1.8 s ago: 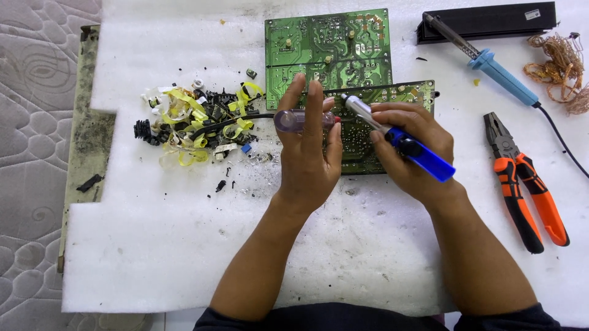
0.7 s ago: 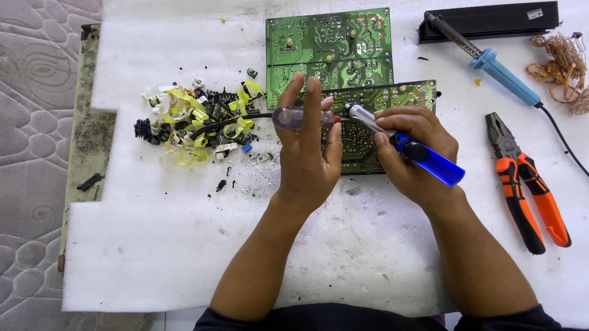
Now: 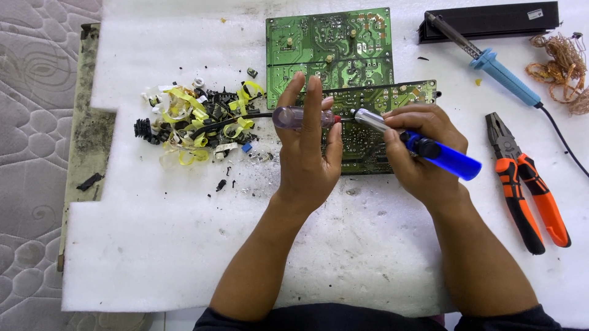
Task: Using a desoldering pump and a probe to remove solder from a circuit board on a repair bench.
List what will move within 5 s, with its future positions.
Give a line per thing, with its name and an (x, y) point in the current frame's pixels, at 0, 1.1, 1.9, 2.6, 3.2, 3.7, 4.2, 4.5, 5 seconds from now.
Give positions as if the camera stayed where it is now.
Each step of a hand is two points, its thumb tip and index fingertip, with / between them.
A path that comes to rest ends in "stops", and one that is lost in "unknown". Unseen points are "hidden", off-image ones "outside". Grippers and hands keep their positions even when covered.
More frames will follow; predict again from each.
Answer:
blue and silver desoldering pump: (412, 142) (425, 139) (423, 139) (428, 140) (400, 154) (408, 154) (416, 149) (419, 145) (414, 147)
left hand: (337, 122)/(315, 87) (335, 123)/(316, 86) (336, 122)/(315, 86) (340, 124)/(316, 84) (347, 128)/(332, 90) stops
right hand: (387, 130)/(389, 125) (398, 123)/(399, 121) (398, 124)/(398, 122) (404, 122)/(402, 121) (373, 141)/(376, 136) (380, 136)/(381, 136) (390, 130)/(389, 131) (393, 124)/(394, 126) (387, 129)/(387, 131)

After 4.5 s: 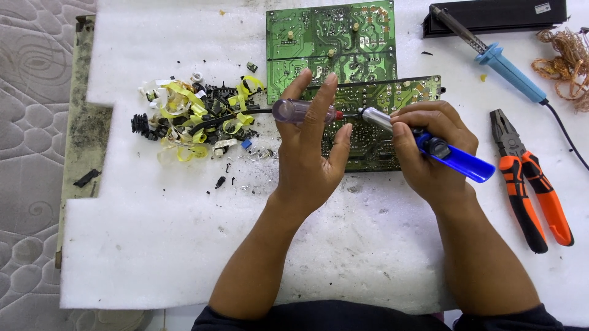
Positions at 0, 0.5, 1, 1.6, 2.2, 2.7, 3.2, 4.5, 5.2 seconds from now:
blue and silver desoldering pump: (423, 143) (418, 145) (417, 149) (417, 146) (416, 147) (409, 150) (408, 151) (400, 157) (382, 171)
left hand: (349, 125)/(333, 84) (348, 124)/(332, 84) (349, 126)/(333, 84) (351, 127)/(337, 87) (352, 128)/(342, 91) (352, 128)/(343, 92) (351, 128)/(342, 93) (354, 129)/(345, 94) (358, 132)/(347, 94)
right hand: (396, 121)/(397, 123) (391, 126)/(390, 128) (388, 130)/(389, 130) (389, 128)/(389, 128) (389, 128)/(388, 128) (380, 132)/(383, 131) (378, 134)/(381, 131) (367, 141)/(372, 134) (350, 158)/(354, 141)

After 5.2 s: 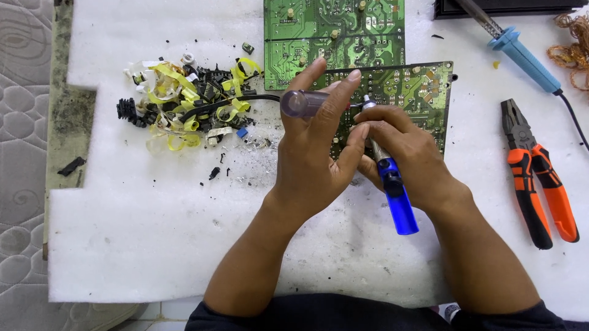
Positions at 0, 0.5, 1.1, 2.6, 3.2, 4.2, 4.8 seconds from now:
blue and silver desoldering pump: (387, 165) (395, 161) (399, 162) (412, 156) (413, 157) (403, 160) (418, 155)
right hand: (352, 151)/(358, 132) (358, 142)/(362, 127) (357, 144)/(364, 130) (368, 136)/(372, 126) (367, 140)/(372, 130) (359, 146)/(366, 131) (372, 136)/(376, 128)

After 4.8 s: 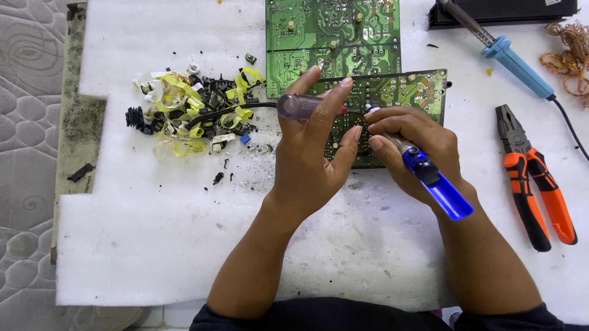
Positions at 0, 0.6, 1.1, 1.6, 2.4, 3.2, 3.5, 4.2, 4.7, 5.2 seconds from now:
blue and silver desoldering pump: (413, 158) (405, 160) (409, 157) (400, 162) (403, 160) (403, 161) (414, 155) (409, 158) (404, 160) (410, 159)
right hand: (369, 140)/(373, 132) (363, 144)/(367, 134) (366, 140)/(371, 132) (357, 148)/(363, 134) (360, 145)/(366, 135) (358, 147)/(364, 133) (370, 138)/(374, 129) (364, 142)/(369, 132) (359, 146)/(365, 132) (364, 143)/(371, 133)

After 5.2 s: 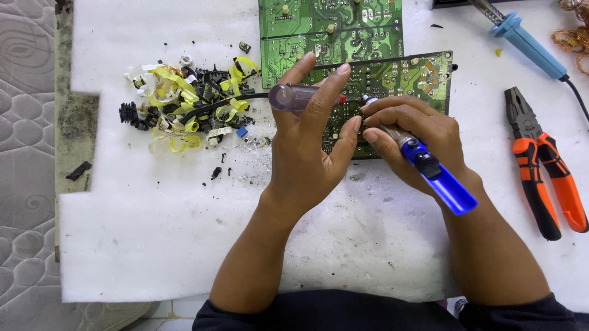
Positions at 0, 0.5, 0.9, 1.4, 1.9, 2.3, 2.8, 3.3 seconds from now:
blue and silver desoldering pump: (413, 150) (416, 149) (413, 150) (400, 155) (397, 157) (393, 161) (372, 166) (374, 165)
right hand: (364, 134)/(371, 123) (367, 130)/(374, 123) (365, 131)/(372, 123) (355, 139)/(363, 125) (355, 141)/(362, 128) (353, 144)/(360, 127) (357, 151)/(343, 130) (356, 146)/(348, 130)

